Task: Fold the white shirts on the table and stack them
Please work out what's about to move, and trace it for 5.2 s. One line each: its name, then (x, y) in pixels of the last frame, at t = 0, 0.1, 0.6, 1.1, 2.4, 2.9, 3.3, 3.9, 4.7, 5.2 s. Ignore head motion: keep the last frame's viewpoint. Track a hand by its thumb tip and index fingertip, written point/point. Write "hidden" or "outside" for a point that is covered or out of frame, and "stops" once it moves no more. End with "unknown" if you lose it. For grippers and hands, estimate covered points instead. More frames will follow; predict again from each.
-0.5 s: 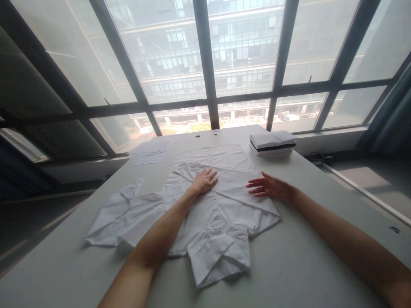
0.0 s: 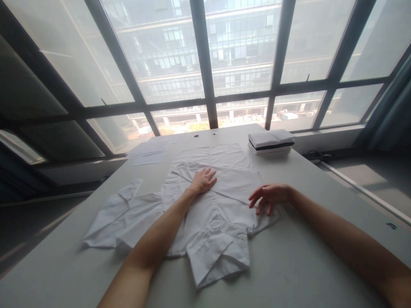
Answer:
left hand: (216, 179)/(216, 172) (215, 178)/(215, 172) (197, 173)/(196, 169) (188, 173)/(191, 168) unknown
right hand: (262, 191)/(250, 201) (260, 183)/(246, 186) (264, 168)/(258, 165) (261, 170)/(256, 169) (260, 171)/(256, 170) (260, 171)/(256, 170) (261, 171)/(256, 170) (260, 173)/(255, 170) (260, 190)/(255, 208) (257, 171)/(247, 177)

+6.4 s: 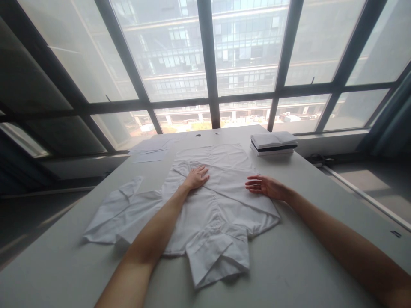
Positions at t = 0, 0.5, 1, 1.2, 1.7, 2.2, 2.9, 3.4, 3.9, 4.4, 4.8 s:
right hand: (256, 178)/(249, 179) (255, 178)/(249, 178) (265, 169)/(258, 169) (261, 173)/(252, 176) (259, 194)/(251, 202) (274, 166)/(266, 164) (270, 166)/(261, 165) (268, 167)/(261, 165) (271, 164)/(258, 165) (275, 164)/(262, 163) (256, 180)/(244, 187)

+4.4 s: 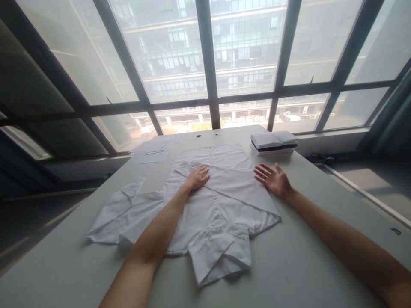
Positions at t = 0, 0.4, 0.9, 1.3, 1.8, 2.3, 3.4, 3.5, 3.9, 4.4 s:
right hand: (275, 163)/(262, 162) (257, 180)/(245, 186) (262, 196)/(254, 203) (239, 179)/(232, 181) (224, 172)/(222, 173) unknown

